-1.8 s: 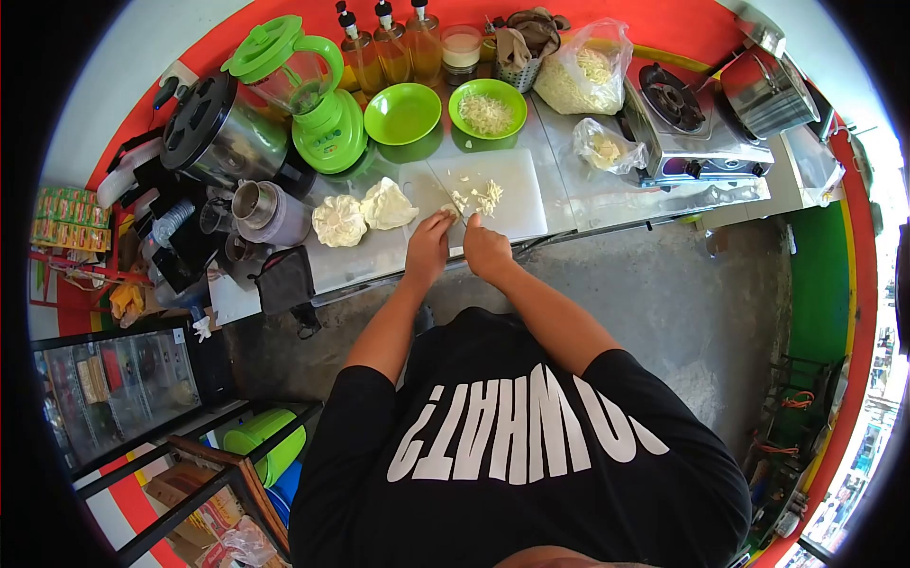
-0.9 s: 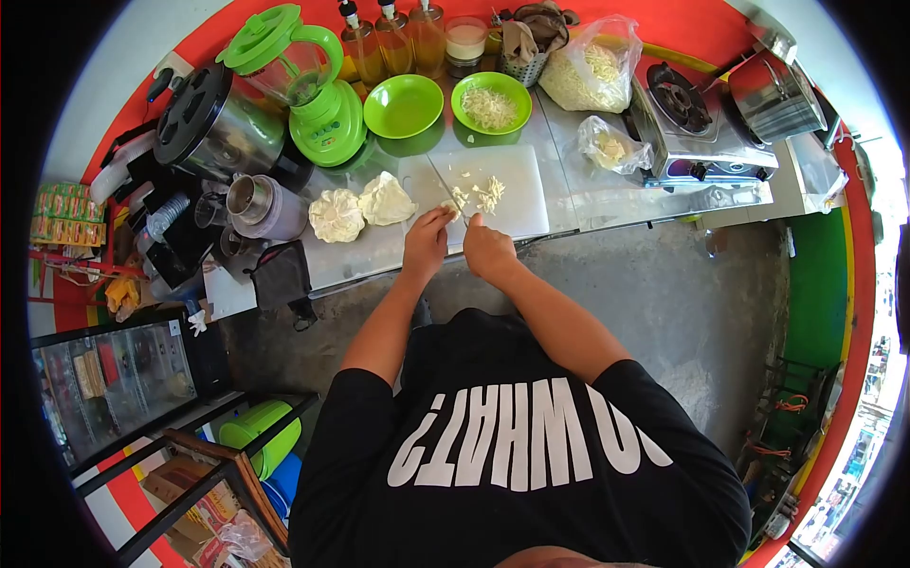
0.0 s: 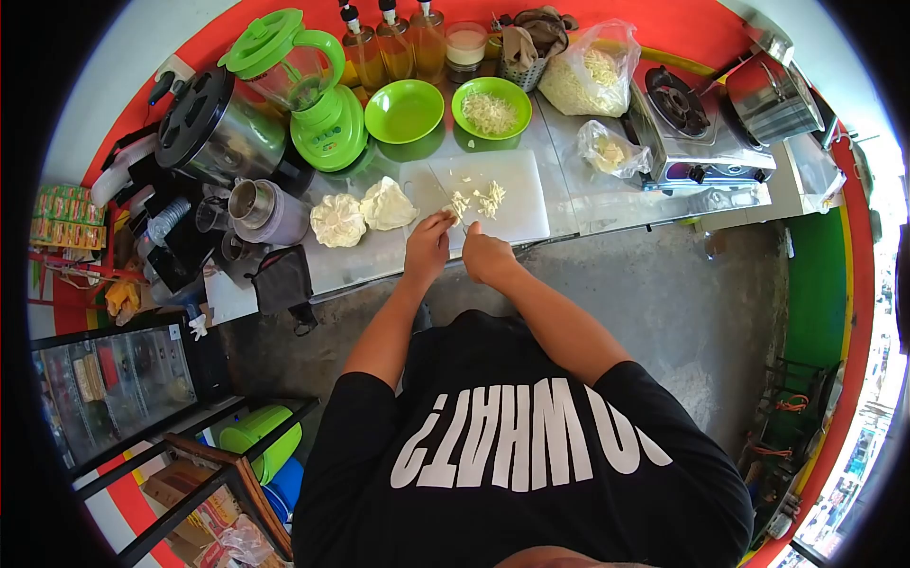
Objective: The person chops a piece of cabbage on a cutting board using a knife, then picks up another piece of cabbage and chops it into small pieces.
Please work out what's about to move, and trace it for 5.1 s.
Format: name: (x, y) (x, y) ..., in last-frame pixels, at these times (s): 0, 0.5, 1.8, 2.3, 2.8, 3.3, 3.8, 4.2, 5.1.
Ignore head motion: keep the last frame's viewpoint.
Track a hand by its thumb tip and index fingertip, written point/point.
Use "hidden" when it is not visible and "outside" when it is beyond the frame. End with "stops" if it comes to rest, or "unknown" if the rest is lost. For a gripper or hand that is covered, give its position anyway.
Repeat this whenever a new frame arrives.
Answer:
left hand: (445, 231)/(454, 219) (446, 230)/(454, 219) (446, 217)/(446, 204) (443, 218)/(443, 204) (439, 218)/(441, 207) (438, 217)/(438, 206) stops
right hand: (478, 269)/(481, 237) (479, 247)/(482, 231) (479, 254)/(485, 247) (467, 256)/(474, 244) (457, 257)/(467, 250) (454, 257)/(464, 249) (454, 250)/(462, 243) stops

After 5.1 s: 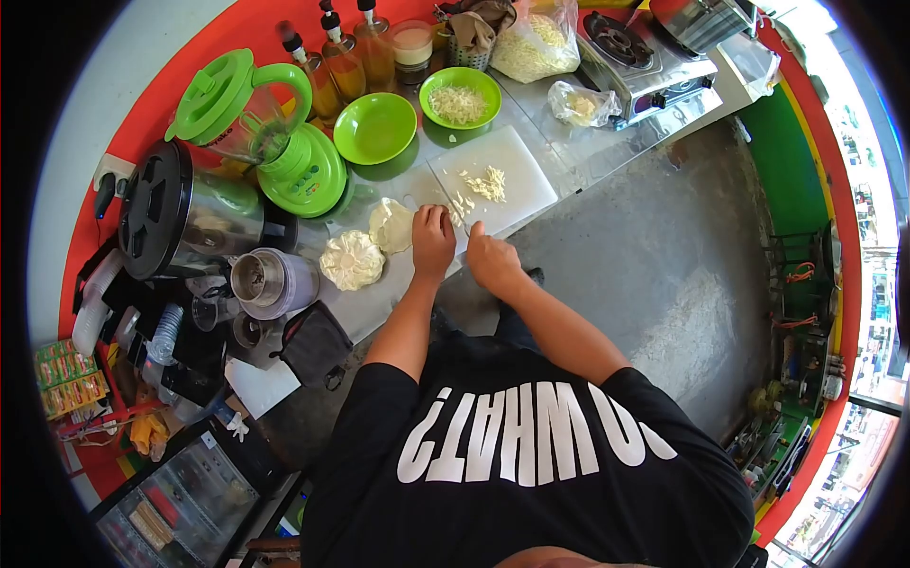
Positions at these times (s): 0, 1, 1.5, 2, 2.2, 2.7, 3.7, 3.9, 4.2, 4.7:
kitchen knife: (456, 212) (456, 221) (456, 219) (457, 223) (458, 219) (457, 213) (458, 207) (462, 221) (496, 201) (491, 214)
smooth pale cabbage leaf: (391, 226) (391, 226) (391, 226) (391, 226) (391, 226) (391, 226) (391, 226) (386, 226) (405, 224) (406, 207)
left hand: (447, 216)/(447, 211) (444, 215)/(443, 210) (445, 215)/(444, 211) (447, 216)/(445, 212) (447, 216)/(446, 211) (447, 216)/(446, 213) (445, 221)/(440, 219) (438, 227)/(431, 219) (393, 225)/(384, 199) (398, 202)/(385, 190)
right hand: (477, 249)/(480, 239) (478, 254)/(481, 246) (478, 257)/(483, 248) (481, 263)/(485, 250) (480, 259)/(485, 244) (481, 253)/(485, 240) (491, 252)/(494, 238) (498, 263)/(499, 246) (522, 249)/(527, 231) (517, 247)/(519, 232)

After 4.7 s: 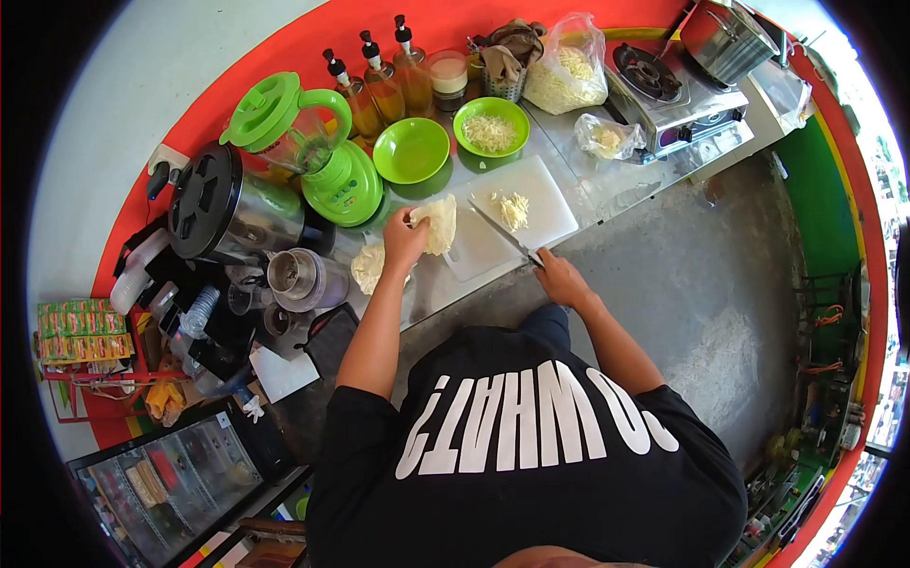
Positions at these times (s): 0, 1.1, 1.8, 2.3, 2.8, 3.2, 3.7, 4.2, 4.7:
kitchen knife: (512, 239) (477, 233) (474, 233) (469, 232) (477, 240) (478, 244) (479, 247) (490, 261) (485, 257)
smooth pale cabbage leaf: (435, 226) (471, 232) (469, 233) (466, 245) (469, 248) (468, 249) (463, 243) (451, 238) (416, 256)
left hand: (426, 220)/(416, 208) (455, 222)/(453, 225) (451, 223)/(451, 226) (449, 234)/(449, 228) (453, 242)/(453, 229) (454, 245)/(452, 233) (453, 245)/(451, 232) (442, 242)/(437, 228) (405, 248)/(404, 222)
right hand: (534, 272)/(537, 258) (496, 266)/(507, 262) (487, 256)/(500, 258) (494, 261)/(497, 256) (501, 273)/(506, 266) (504, 278)/(506, 270) (496, 277)/(499, 267) (516, 292)/(520, 285) (513, 282)/(524, 274)

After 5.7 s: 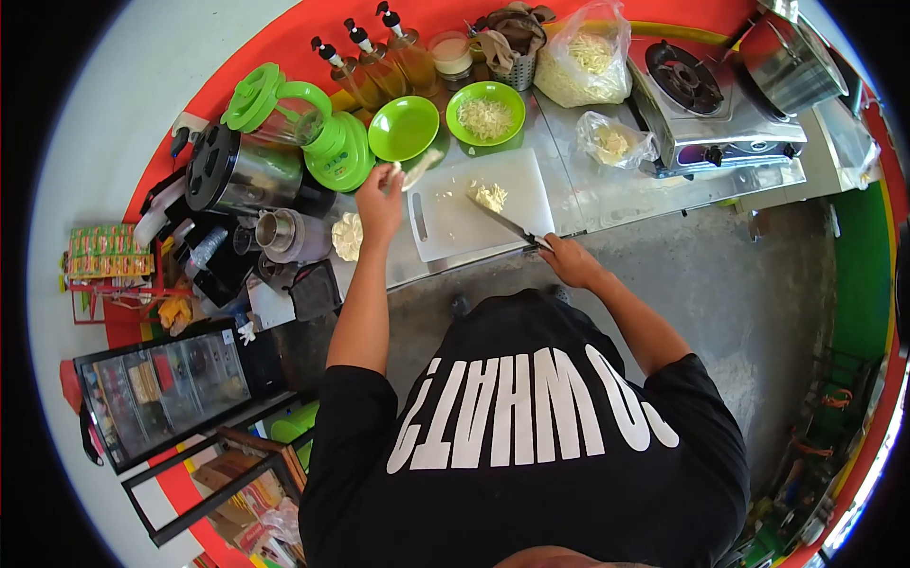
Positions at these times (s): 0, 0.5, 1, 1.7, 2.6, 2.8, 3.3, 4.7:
kitchen knife: (513, 226) (524, 228) (526, 221) (488, 239) (472, 232) (473, 227) (536, 195) (538, 192)
long cabbage stem strip: (417, 172) (413, 207) (455, 222) (446, 228) (416, 225) (410, 222) (417, 213) (442, 222)
left hand: (405, 177)/(396, 169) (416, 213)/(410, 204) (464, 227)/(459, 216) (460, 227)/(453, 223) (457, 234)/(455, 230) (455, 233)/(452, 222) (464, 215)/(464, 202) (506, 196)/(503, 181)
right hand: (540, 254)/(547, 247) (559, 247)/(563, 239) (557, 249)/(564, 242) (512, 266)/(525, 258) (499, 260)/(509, 255) (497, 251)/(510, 244) (551, 225)/(562, 220) (627, 153)/(622, 153)

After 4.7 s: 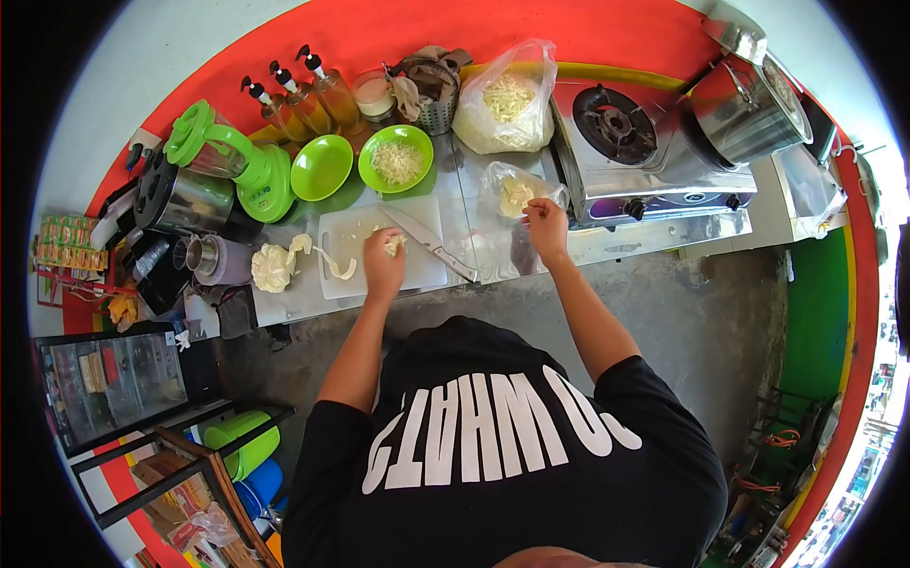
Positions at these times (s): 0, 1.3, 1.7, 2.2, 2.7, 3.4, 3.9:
kitchen knife: (431, 243) (344, 268) (402, 252) (388, 263) (367, 271) stops
long cabbage stem strip: (336, 267) (297, 287) (306, 294) (348, 267) stops
left hand: (399, 246)/(397, 231) (295, 280)/(298, 281) (305, 289)/(308, 286) (359, 266)/(357, 260) (352, 273)/(351, 265) stops
right hand: (530, 205)/(527, 205) (365, 288)/(371, 285) (416, 278)/(420, 281) (407, 295)/(418, 288) (399, 298)/(401, 290) (388, 292)/(399, 291) (384, 293)/(398, 292)

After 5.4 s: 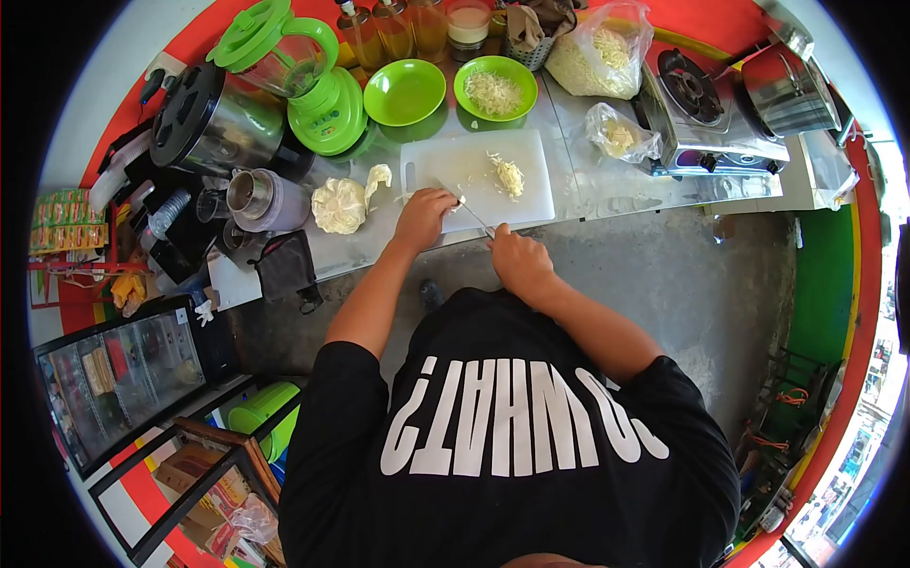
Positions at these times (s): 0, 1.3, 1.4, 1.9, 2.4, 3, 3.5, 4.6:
kitchen knife: (473, 214) (461, 190) (463, 193) (457, 192) stops
right hand: (487, 246)/(507, 244) (478, 218)/(492, 214) (479, 223)/(493, 219) (478, 220)/(492, 216) (476, 222)/(489, 217) (472, 222)/(486, 216) (480, 225)/(485, 219) (472, 226)/(486, 221)

